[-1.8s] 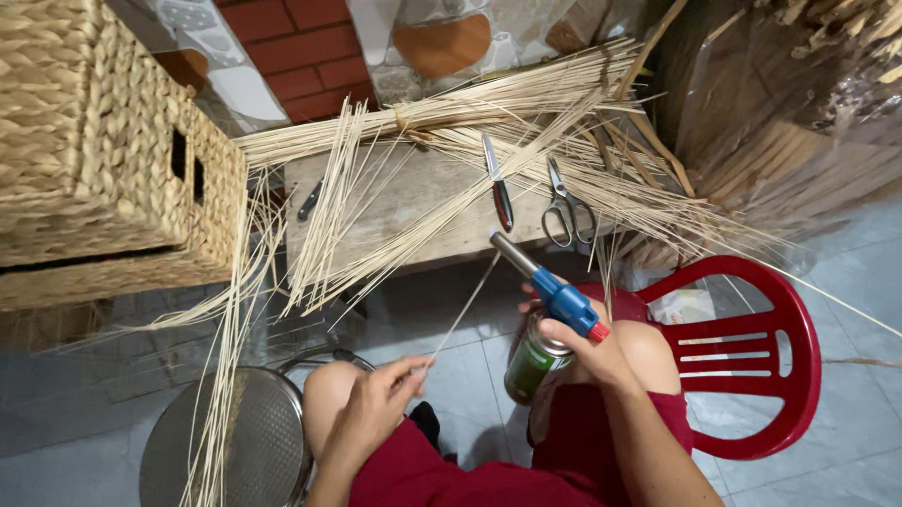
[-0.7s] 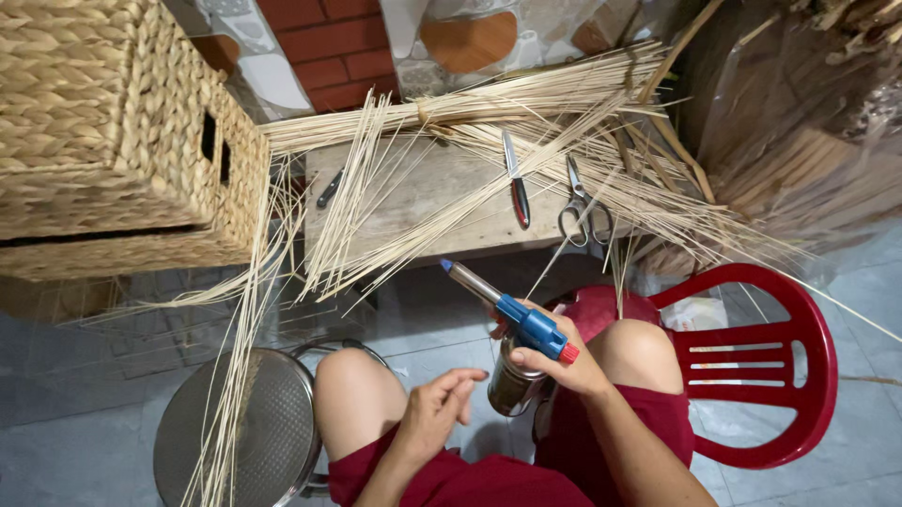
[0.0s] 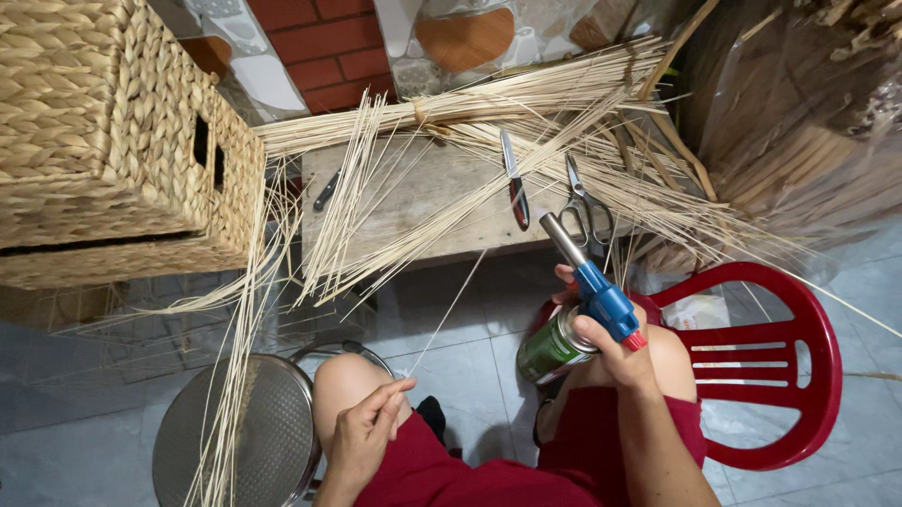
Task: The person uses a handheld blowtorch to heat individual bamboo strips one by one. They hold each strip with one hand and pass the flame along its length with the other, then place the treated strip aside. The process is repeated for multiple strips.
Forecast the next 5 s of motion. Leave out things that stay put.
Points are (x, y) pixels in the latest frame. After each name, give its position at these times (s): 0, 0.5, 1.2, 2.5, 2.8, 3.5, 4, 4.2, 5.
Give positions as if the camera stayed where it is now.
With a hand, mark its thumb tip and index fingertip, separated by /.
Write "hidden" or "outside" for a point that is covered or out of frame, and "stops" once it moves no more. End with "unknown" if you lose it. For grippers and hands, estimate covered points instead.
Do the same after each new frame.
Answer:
blue blowtorch with gas canister: (585, 315) (584, 313) (552, 342) (561, 333) (543, 351) (544, 344) (532, 338) (534, 335) (545, 337)
thin bamboo strip: (424, 352) (427, 347) (415, 346) (412, 336) (425, 306) (436, 299) (497, 295) (529, 287) (419, 300)
left hand: (399, 397)/(410, 380) (394, 401)/(405, 384) (389, 394)/(397, 376) (389, 378)/(397, 360) (405, 349)/(412, 335) (411, 341)/(418, 330) (458, 351)/(463, 344) (467, 358)/(472, 347) (362, 381)/(367, 365)
right hand: (576, 321)/(572, 277) (571, 324)/(565, 281) (541, 367)/(525, 322) (552, 354)/(539, 310) (531, 378)/(514, 333) (533, 367)/(518, 319) (525, 363)/(509, 304) (521, 358)/(506, 306) (535, 361)/(520, 309)

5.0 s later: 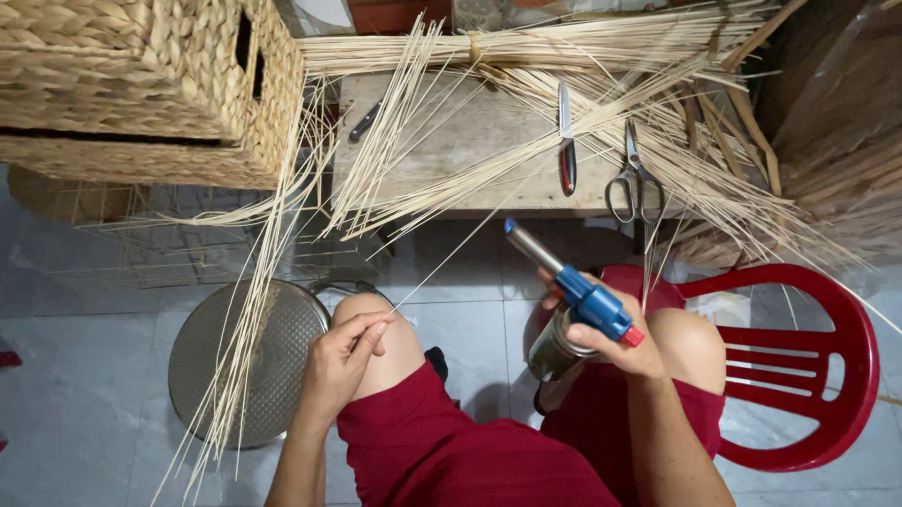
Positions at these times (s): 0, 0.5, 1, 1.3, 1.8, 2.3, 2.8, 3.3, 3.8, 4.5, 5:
blue blowtorch with gas canister: (581, 313) (554, 326) (583, 302) (572, 313) (581, 305) (559, 310) (573, 306) (557, 330) (575, 307) (550, 329) (545, 338)
thin bamboo strip: (451, 255) (479, 236) (503, 227) (502, 222) (525, 202) (636, 209) (579, 212) (540, 179) (523, 179) (463, 156) (490, 153)
left hand: (383, 328)/(389, 312) (390, 318)/(396, 303) (391, 320)/(397, 304) (395, 319)/(399, 304) (418, 314)/(423, 298) (483, 327)/(487, 314) (429, 333)/(436, 320) (419, 316)/(426, 300) (418, 312)/(426, 292) (430, 303)/(435, 288) (430, 303)/(437, 289)
right hand: (567, 335)/(557, 279) (541, 353)/(522, 305) (571, 313)/(566, 271) (557, 335)/(543, 290) (570, 318)/(562, 273) (543, 330)/(536, 275) (563, 325)/(554, 268) (541, 360)/(518, 312) (565, 328)/(554, 279) (530, 358)/(512, 310) (525, 372)/(505, 323)

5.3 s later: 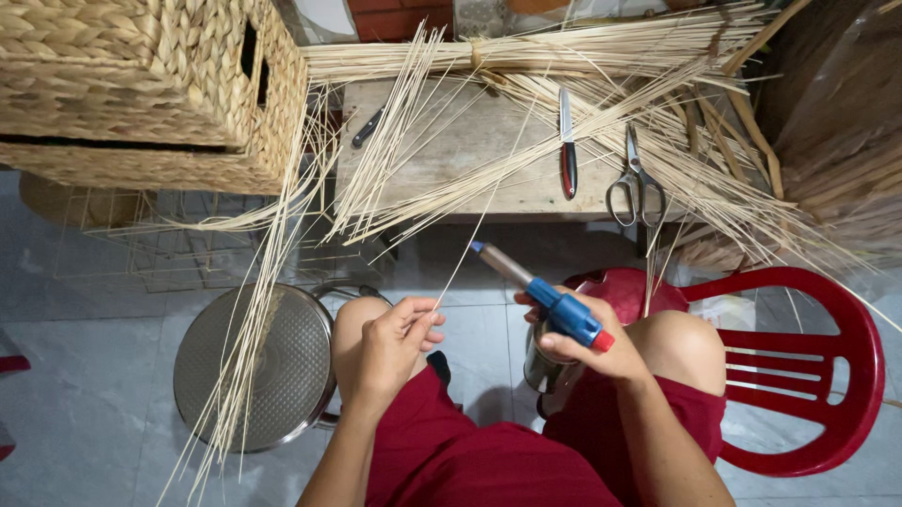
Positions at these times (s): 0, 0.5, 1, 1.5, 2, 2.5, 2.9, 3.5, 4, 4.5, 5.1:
blue blowtorch with gas canister: (560, 321) (585, 298) (594, 292) (616, 291) (643, 255) (659, 253) (663, 264) (688, 258) (682, 262) (615, 275) (647, 255)
thin bamboo strip: (506, 166) (522, 180) (246, 305) (283, 239) stops
thin bamboo strip: hidden hidden hidden hidden hidden hidden (521, 160) (523, 136) (531, 131) (476, 197) (478, 226)
left hand: (431, 315)/(437, 302) (407, 341)/(412, 329) (240, 412)/(243, 398) (212, 452)/(206, 441) (364, 280)/(362, 264) (510, 177)/(510, 168) (525, 171)/(522, 164) (524, 136)/(520, 133) (519, 135)/(522, 128) (443, 226)/(446, 214) (429, 266)/(432, 250)
right hand: (544, 343)/(531, 295) (572, 309)/(568, 267) (582, 302)/(580, 262) (602, 293)/(601, 253) (624, 248)/(626, 214) (631, 256)/(645, 222) (631, 262)/(647, 224) (660, 256)/(679, 220) (658, 259)/(669, 225) (586, 281)/(585, 238) (627, 256)/(625, 219)

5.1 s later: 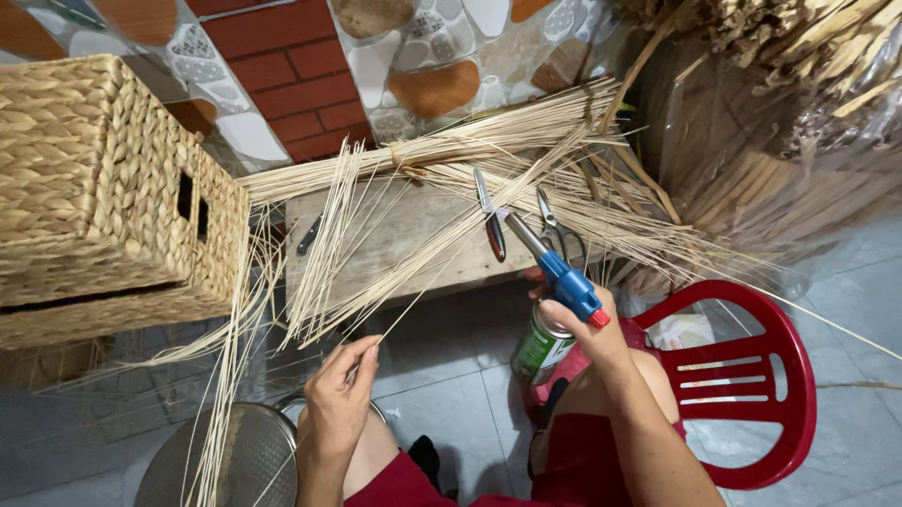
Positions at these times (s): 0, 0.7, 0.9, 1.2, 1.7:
blue blowtorch with gas canister: (560, 301) (583, 290) (579, 293) (563, 299) (546, 313)
left hand: (373, 350)/(375, 335) (367, 371)/(367, 355) (367, 370)/(368, 355) (366, 366)/(367, 349) (367, 356)/(366, 340)
right hand: (543, 305)/(536, 274) (569, 288)/(567, 258) (563, 291)/(560, 262) (548, 304)/(542, 272) (529, 324)/(522, 287)

